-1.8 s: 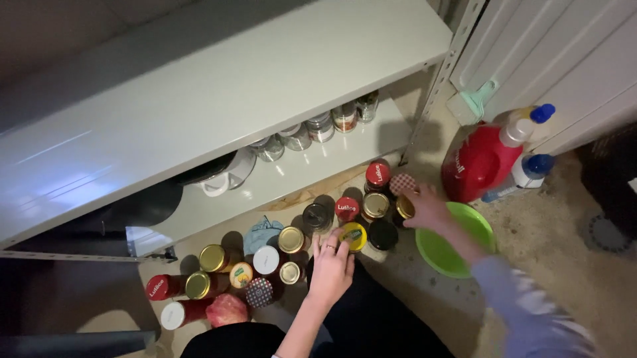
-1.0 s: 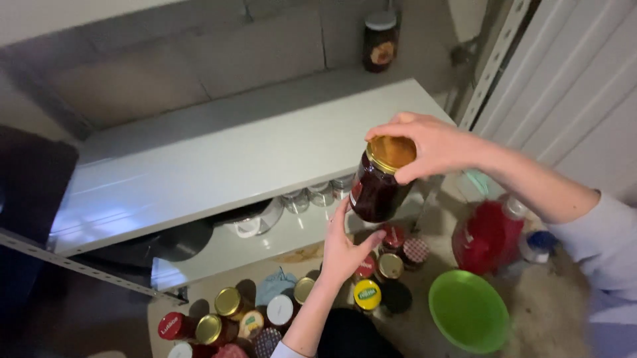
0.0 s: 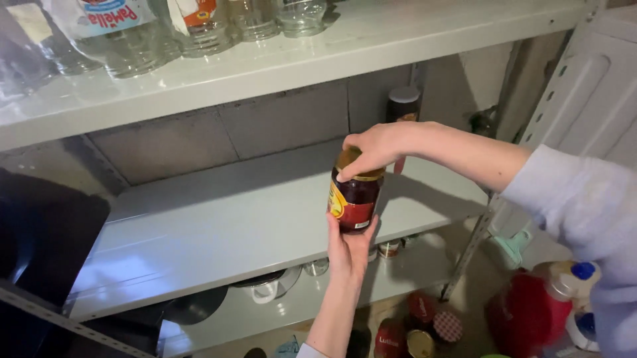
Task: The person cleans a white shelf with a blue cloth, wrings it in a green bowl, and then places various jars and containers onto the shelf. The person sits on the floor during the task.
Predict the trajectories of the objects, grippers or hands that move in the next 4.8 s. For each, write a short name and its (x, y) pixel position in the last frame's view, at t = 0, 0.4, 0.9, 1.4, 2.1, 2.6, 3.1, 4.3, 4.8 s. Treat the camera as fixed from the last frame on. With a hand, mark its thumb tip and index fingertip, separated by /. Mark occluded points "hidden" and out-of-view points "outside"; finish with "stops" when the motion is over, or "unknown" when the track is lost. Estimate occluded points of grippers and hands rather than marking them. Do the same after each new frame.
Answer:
dark jar with gold lid and yellow label: (355, 195) (351, 162) (363, 125) (373, 122) (370, 120) (374, 114) stops
left hand: (324, 208)/(332, 196) (345, 185)/(324, 177) (347, 202)/(344, 190) (352, 206)/(350, 192) (353, 200)/(348, 187) (354, 204)/(348, 191) (371, 265)/(372, 250) (347, 336)/(348, 320) (352, 339)/(353, 322)
right hand: (336, 184)/(346, 152) (336, 162)/(349, 132) (367, 114)/(350, 108) (373, 109)/(351, 95) (378, 111)/(352, 84) (388, 125)/(390, 120) (444, 228)/(430, 213) outside/(421, 347) outside/(426, 356)

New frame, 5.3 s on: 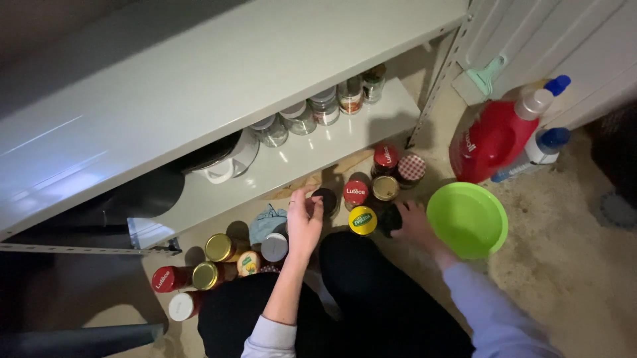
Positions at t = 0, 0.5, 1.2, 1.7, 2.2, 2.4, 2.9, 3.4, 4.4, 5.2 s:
dark jar with black lid and cream label: (389, 219) (419, 179) outside outside outside outside outside outside stops
left hand: (319, 204)/(316, 188) (319, 172)/(316, 156) (287, 114)/(280, 85) (286, 118)/(278, 98) (287, 117)/(280, 91) (288, 118)/(281, 91) (288, 116)/(280, 88) (290, 115)/(281, 89) (349, 205)/(357, 192) (354, 229)/(361, 214)
right hand: (390, 234)/(397, 202) (423, 194)/(422, 142) outside outside outside outside outside outside (436, 156)/(437, 151) (401, 180)/(406, 152)

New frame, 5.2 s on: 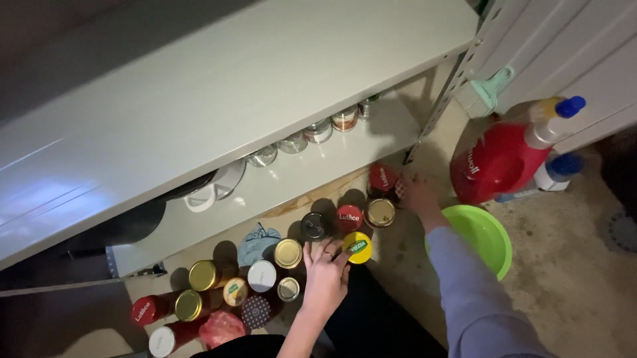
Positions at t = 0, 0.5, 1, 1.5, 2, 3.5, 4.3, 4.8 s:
jar with red checkered lid: (402, 189) (412, 195) (430, 186) (325, 56) outside outside outside outside
left hand: (343, 268)/(351, 252) (336, 264)/(342, 250) (353, 232)/(352, 213) (269, 178)/(251, 139) (237, 160)/(237, 147) (228, 163)/(231, 144) (230, 152)/(234, 146) (238, 152)/(242, 140)
right hand: (397, 201)/(402, 171) (412, 202)/(415, 179) (446, 199)/(424, 148) (340, 63)/outside outside outside outside (225, 15)/outside

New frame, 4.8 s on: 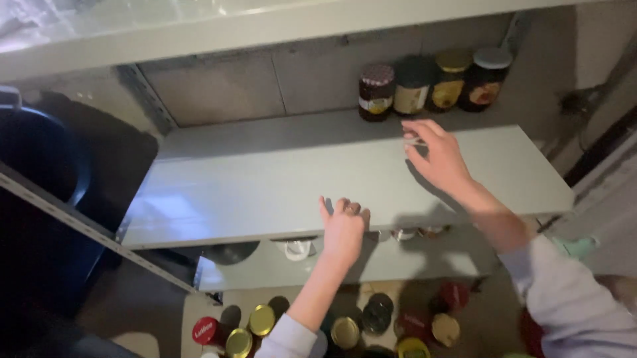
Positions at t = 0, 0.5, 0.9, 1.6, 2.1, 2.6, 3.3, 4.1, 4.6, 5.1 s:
dark jar with yellow Zvijezda lid: (412, 349) (412, 349) (412, 349) (412, 349) (407, 357) (408, 357) outside (442, 296) (413, 244) (424, 166)
left hand: (360, 225)/(366, 217) (365, 286)/(374, 263) (372, 327)/(376, 316) (342, 326)/(349, 318) (342, 328)/(347, 319) (343, 334)/(346, 323) (344, 334)/(348, 320) (383, 293)/(425, 294) (364, 263)/(402, 247) (385, 185)/(395, 177)
right hand: (407, 146)/(403, 127) (445, 286)/(444, 267) (431, 316)/(433, 301) (430, 328)/(433, 317) outside/(394, 345) (403, 355)/(395, 342) outside/(411, 347) (496, 318)/(426, 255) (439, 261)/(416, 154) (417, 187)/(436, 138)

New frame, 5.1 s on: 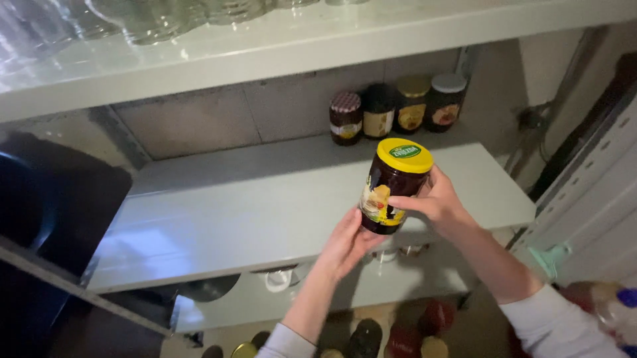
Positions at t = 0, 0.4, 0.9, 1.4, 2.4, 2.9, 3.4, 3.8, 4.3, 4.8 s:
jar with red checkered lid: (345, 118) (345, 118) (348, 114) (341, 117) (316, 123) (315, 120) (319, 128) stops
dark jar with yellow Zvijezda lid: (393, 187) (391, 159) (391, 148) (378, 135) (346, 112) (346, 112) (349, 117) stops
left hand: (359, 207)/(369, 198) (343, 142)/(318, 125) (363, 116)/(335, 106) (357, 120)/(333, 110) (328, 132)/(298, 122) (325, 139)/(299, 128) (328, 177)/(316, 157) (353, 268)/(355, 246) (375, 340)/(381, 331) (353, 339)/(360, 330)
right hand: (389, 208)/(402, 161) (379, 174)/(403, 142) (377, 166)/(401, 141) (366, 147)/(389, 123) (345, 120)/(359, 117) (347, 144)/(356, 137) (392, 182)/(391, 176) (446, 241)/(447, 233) (453, 331)/(456, 320) (431, 350)/(445, 333)

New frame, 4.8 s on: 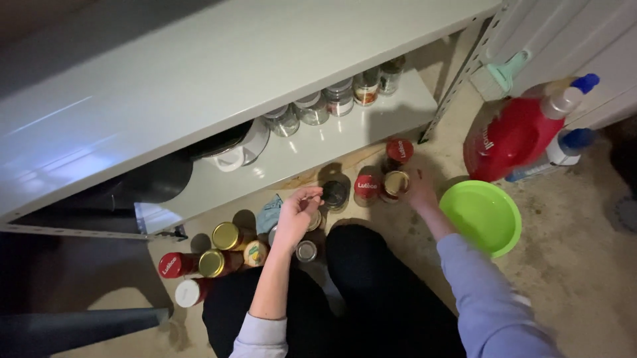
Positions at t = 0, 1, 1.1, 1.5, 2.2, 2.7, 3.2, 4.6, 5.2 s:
black-lidded jar of yellowish pickles: (335, 193) (334, 192) (334, 195) (332, 197) (326, 181) (228, 82) outside outside outside
left hand: (317, 200)/(323, 189) (303, 204)/(308, 192) (302, 204)/(306, 192) (299, 203)/(302, 192) (241, 166)/(240, 153) (186, 89)/(166, 81) (190, 92)/(165, 80) (183, 84)/(161, 77) (195, 88)/(173, 79)
right hand: (396, 189)/(408, 172) (334, 213)/(325, 194) (335, 212)/(324, 193) (335, 211)/(325, 191) (333, 200)/(310, 158) (229, 85)/(188, 12) outside outside (245, 35)/(248, 39)

